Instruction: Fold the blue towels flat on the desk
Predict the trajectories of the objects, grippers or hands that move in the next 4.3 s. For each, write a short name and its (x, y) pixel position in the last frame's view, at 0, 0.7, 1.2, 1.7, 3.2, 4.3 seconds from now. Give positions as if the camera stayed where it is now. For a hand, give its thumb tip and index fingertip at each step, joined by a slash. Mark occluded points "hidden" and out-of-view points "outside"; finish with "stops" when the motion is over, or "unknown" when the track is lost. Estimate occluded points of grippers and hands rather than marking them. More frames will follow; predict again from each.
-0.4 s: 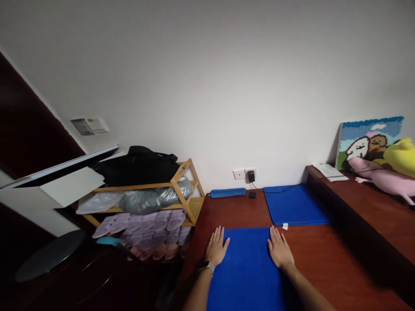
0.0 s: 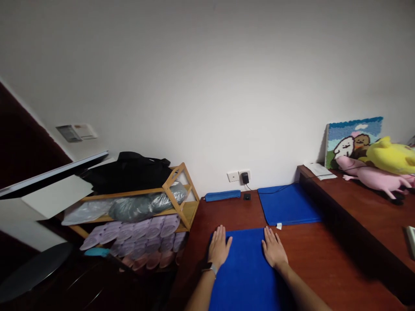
left hand: (232, 238)/(227, 226) (226, 247)/(221, 235) (225, 245)/(220, 231) (264, 256)/(261, 240) (219, 277)/(212, 261) (257, 288)/(252, 264)
right hand: (263, 240)/(264, 228) (264, 241)/(265, 229) (262, 239)/(263, 228) (264, 249)/(265, 236) (266, 264)/(268, 248) (271, 283)/(272, 263)

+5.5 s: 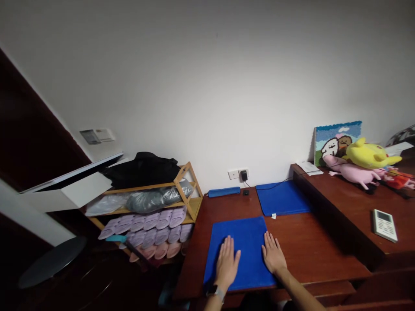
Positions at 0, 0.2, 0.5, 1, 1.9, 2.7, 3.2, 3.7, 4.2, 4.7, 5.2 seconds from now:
left hand: (238, 253)/(233, 238) (263, 251)/(259, 237) (233, 252)/(228, 240) (221, 253)/(215, 241) (243, 235)/(239, 223) (224, 229)/(219, 222) (261, 235)/(258, 224) (224, 240)/(218, 230) (225, 239)/(219, 230) (257, 240)/(254, 227) (226, 250)/(220, 238)
right hand: (263, 246)/(265, 234) (264, 248)/(265, 235) (263, 246)/(265, 235) (260, 234)/(262, 223) (259, 227)/(261, 218) (259, 227)/(261, 218) (259, 228)/(260, 218) (259, 226)/(261, 218) (261, 238)/(263, 228) stops

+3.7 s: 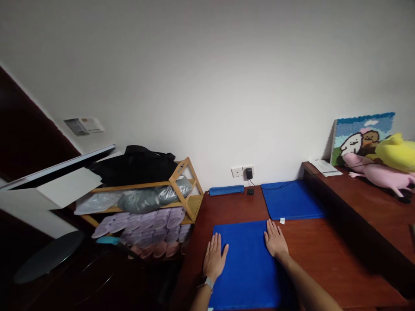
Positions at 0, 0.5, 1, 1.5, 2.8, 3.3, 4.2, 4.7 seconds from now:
left hand: (226, 245)/(219, 233) (227, 244)/(220, 232) (263, 249)/(259, 232) (228, 257)/(221, 243) (268, 267)/(264, 248) (221, 270)/(214, 255) (271, 281)/(267, 258) (220, 281)/(215, 262)
right hand: (265, 231)/(267, 221) (268, 245)/(269, 233) (267, 245)/(269, 233) (267, 245)/(269, 232) (271, 266)/(271, 249) (270, 266)/(271, 249) (275, 280)/(272, 260) (273, 279)/(273, 260)

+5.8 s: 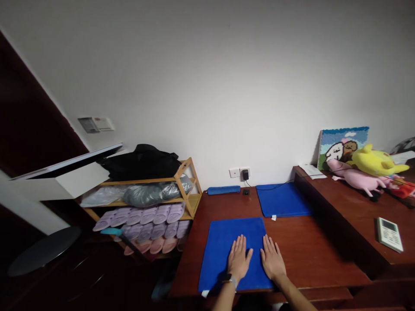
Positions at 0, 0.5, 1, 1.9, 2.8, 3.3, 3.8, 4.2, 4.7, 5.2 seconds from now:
blue towel with white tag: (283, 200) (283, 200) (283, 200) (283, 200) (283, 200) (283, 200) (283, 200) (282, 199) (292, 222) (301, 249)
left hand: (250, 250)/(245, 236) (218, 249)/(211, 238) (217, 244)/(211, 235) (221, 234)/(215, 225) (251, 228)/(248, 217) (219, 227)/(214, 219) (214, 260)/(215, 244) (210, 270)/(212, 252) (196, 276)/(200, 259) (182, 304)/(193, 285)
right hand: (262, 250)/(264, 238) (259, 243)/(261, 232) (257, 232)/(259, 223) (257, 228)/(259, 219) (257, 226)/(258, 218) (256, 227)/(259, 218) (269, 230)/(267, 221) (278, 217)/(278, 209) (283, 252)/(282, 239) (293, 286)/(289, 268)

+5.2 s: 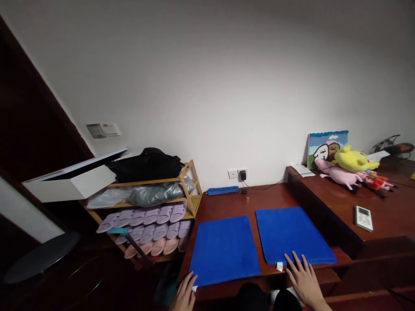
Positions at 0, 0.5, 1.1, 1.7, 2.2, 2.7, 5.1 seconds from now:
blue towel with white tag: (224, 248) (224, 248) (223, 262) (292, 294) (286, 197) (292, 235) (289, 237)
left hand: (189, 292)/(198, 275) (189, 286)/(195, 280) (179, 267)/(180, 263) (223, 258)/(225, 257) (257, 186)/(256, 188) (266, 260)/(271, 262) (266, 261)/(273, 262)
right hand: (288, 270)/(284, 256) (261, 280)/(252, 268) (265, 246)/(259, 242) (341, 255)/(330, 249) (323, 184)/(318, 184) (336, 260)/(330, 261) (332, 256)/(328, 257)

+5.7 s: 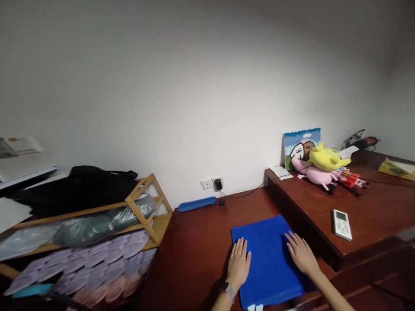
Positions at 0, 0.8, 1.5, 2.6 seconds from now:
blue towel with white tag: (271, 258) (271, 258) (268, 237) (278, 263)
left hand: (249, 254)/(247, 241) (200, 255)/(199, 244) (182, 266)/(179, 256) unknown
right hand: (288, 245)/(285, 235) (278, 233)/(277, 223) (259, 254)/(259, 240) (308, 296)/(305, 300)

